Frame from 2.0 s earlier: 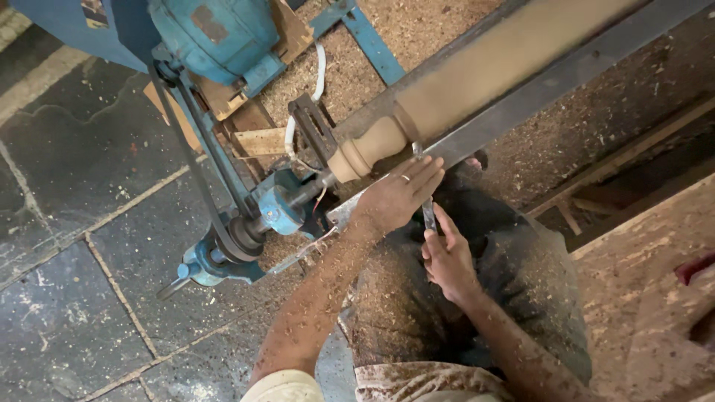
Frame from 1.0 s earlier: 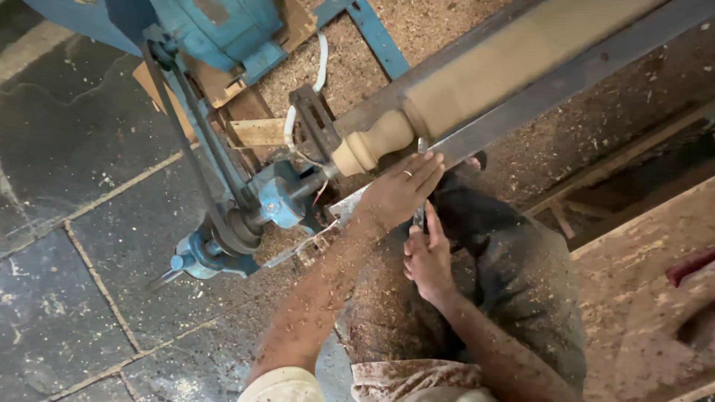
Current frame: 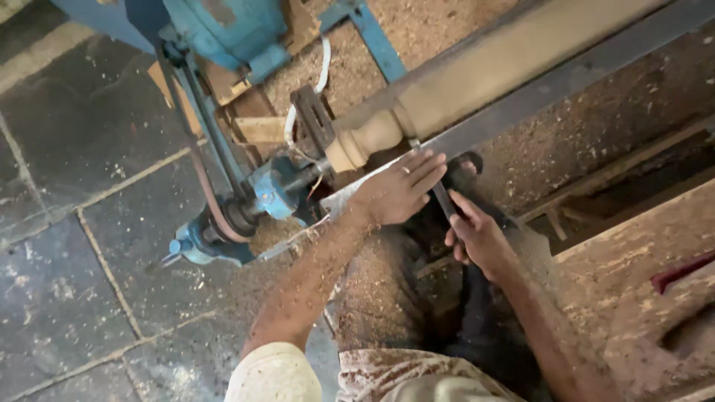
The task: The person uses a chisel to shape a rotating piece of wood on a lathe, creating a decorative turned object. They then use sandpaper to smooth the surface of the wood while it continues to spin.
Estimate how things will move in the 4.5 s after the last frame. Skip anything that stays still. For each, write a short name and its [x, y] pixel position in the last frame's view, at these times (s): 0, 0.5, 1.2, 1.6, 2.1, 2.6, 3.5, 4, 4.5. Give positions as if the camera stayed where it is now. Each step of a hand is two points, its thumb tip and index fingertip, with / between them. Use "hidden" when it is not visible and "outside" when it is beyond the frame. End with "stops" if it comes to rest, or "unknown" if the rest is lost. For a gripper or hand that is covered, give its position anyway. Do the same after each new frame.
flat metal chisel: [449, 210] [440, 211] [428, 216] [418, 219] [404, 222] [413, 219] [447, 208] [446, 209] [420, 216]
left hand: [425, 201]/[440, 166] [429, 195]/[436, 163] [428, 189]/[429, 161] [424, 188]/[424, 163] [424, 180]/[425, 159] [426, 184]/[427, 163] [429, 201]/[435, 166] [432, 202]/[435, 166] [426, 190]/[422, 166]
right hand: [454, 218]/[451, 195] [441, 221]/[442, 196] [429, 225]/[434, 197] [416, 227]/[424, 202] [392, 222]/[402, 199] [404, 220]/[413, 205] [449, 218]/[445, 199] [447, 222]/[443, 199] [417, 226]/[424, 203]

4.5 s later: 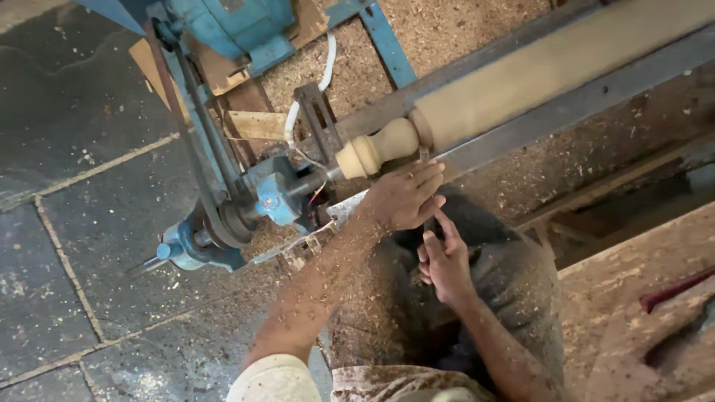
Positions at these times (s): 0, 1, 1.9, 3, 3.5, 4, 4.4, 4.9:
flat metal chisel: [430, 226] [438, 227] [468, 203] [431, 228] [414, 234] [403, 239] [415, 241] [445, 224]
left hand: [441, 201]/[439, 176] [435, 204]/[439, 176] [437, 212]/[448, 176] [434, 203]/[433, 179] [430, 202]/[425, 181] [424, 198]/[418, 184] [419, 212]/[421, 190] [413, 226]/[428, 191]
right hand: [425, 235]/[431, 211] [430, 241]/[429, 221] [470, 210]/[463, 186] [428, 236]/[436, 210] [408, 243]/[419, 217] [393, 243]/[401, 221] [406, 251]/[409, 231] [441, 236]/[447, 206]

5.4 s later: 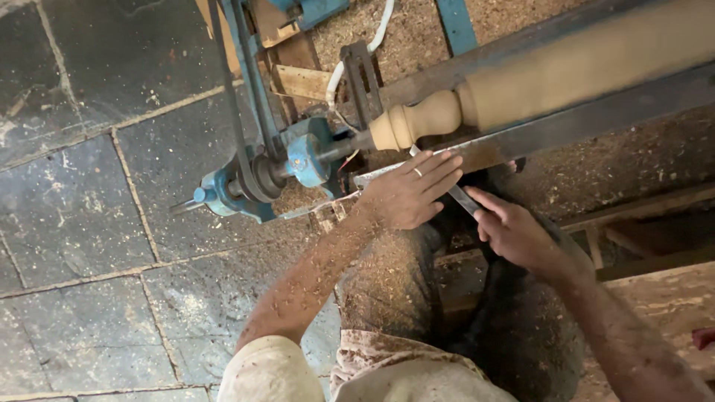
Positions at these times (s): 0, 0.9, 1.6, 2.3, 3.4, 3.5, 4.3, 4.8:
flat metal chisel: [470, 207] [460, 207] [458, 207] [439, 222] [424, 227] [429, 230] [458, 204] [457, 203]
left hand: [437, 210]/[457, 172] [437, 212]/[450, 172] [439, 213]/[448, 173] [439, 213]/[440, 174] [435, 205]/[434, 174] [436, 211]/[439, 178] [435, 212]/[454, 173] [432, 208]/[453, 173]
right hand: [479, 217]/[469, 193] [467, 221]/[462, 196] [465, 219]/[461, 192] [439, 234]/[444, 207] [413, 238]/[419, 216] [421, 241]/[424, 220] [461, 210]/[456, 217] [460, 211]/[454, 218]

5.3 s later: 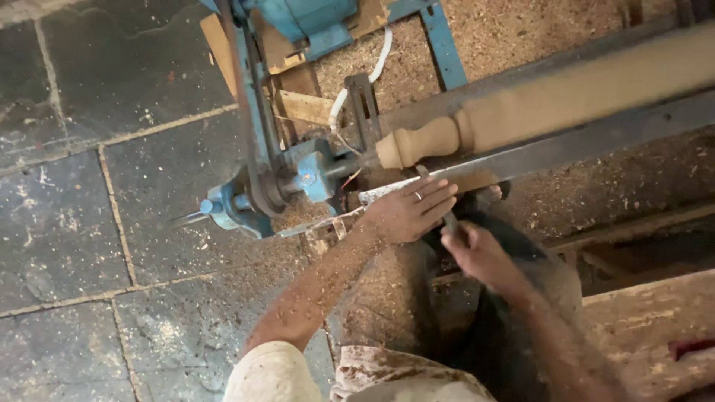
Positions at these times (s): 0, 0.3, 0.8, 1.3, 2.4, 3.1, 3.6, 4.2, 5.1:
flat metal chisel: [454, 227] [423, 251] [419, 247] [417, 245] [417, 239] [421, 241] [413, 245] stops
left hand: [429, 221]/[451, 194] [411, 225]/[435, 202] [418, 216]/[431, 194] [418, 217]/[431, 193] [420, 213]/[431, 191] [418, 216]/[432, 193] [417, 217]/[434, 195] [415, 216]/[437, 188] [418, 218]/[437, 195]
right hand: [444, 236]/[441, 234] [424, 243]/[399, 252] [414, 254]/[423, 229] [410, 252]/[423, 226] [410, 252]/[422, 226] [409, 246]/[416, 224] [411, 249]/[410, 235] [402, 247]/[423, 223] [407, 245]/[420, 221]

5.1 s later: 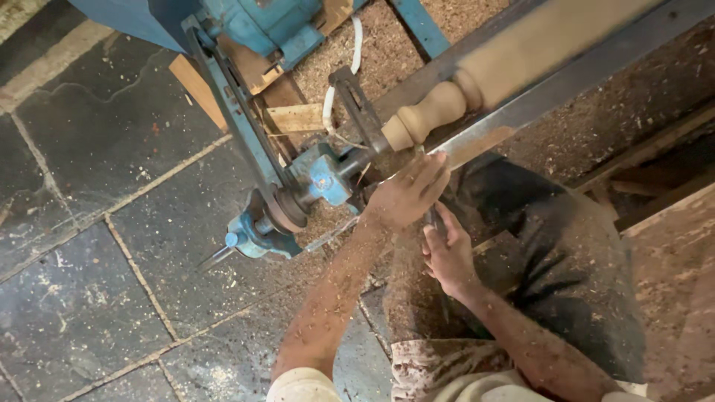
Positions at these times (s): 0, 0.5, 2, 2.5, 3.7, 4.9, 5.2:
flat metal chisel: [432, 220] [451, 213] [481, 193] [462, 211] [470, 206] [489, 188] [490, 184]
left hand: [430, 196]/[444, 167] [432, 192]/[442, 169] [434, 193]/[451, 159] [435, 191]/[444, 165] [436, 196]/[450, 168] [447, 198]/[461, 162] [450, 194]/[460, 158]
right hand: [425, 226]/[432, 200] [447, 226]/[446, 199] [486, 206]/[475, 180] [462, 225]/[456, 198] [470, 217]/[465, 190] [496, 193]/[482, 179] [495, 193]/[478, 176]

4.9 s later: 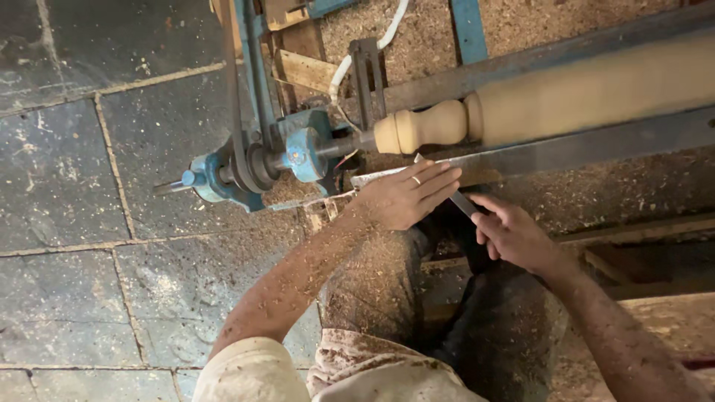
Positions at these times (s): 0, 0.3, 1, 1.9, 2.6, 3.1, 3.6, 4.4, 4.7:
flat metal chisel: [471, 211] [473, 208] [470, 204] [454, 212] [429, 231] [409, 235] [400, 238] [406, 250] [404, 242]
left hand: [426, 207]/[453, 178] [430, 205]/[453, 173] [431, 203]/[452, 170] [436, 212]/[444, 176] [436, 211]/[440, 182] [429, 209]/[433, 183] [428, 206]/[431, 184] [417, 216]/[428, 193] [415, 212]/[426, 189]
right hand: [476, 218]/[470, 198] [475, 217]/[467, 194] [475, 214]/[468, 190] [455, 223]/[458, 196] [422, 236]/[433, 212] [397, 236]/[411, 213] [387, 236]/[402, 213] [407, 239]/[401, 236] [401, 240]/[411, 216]

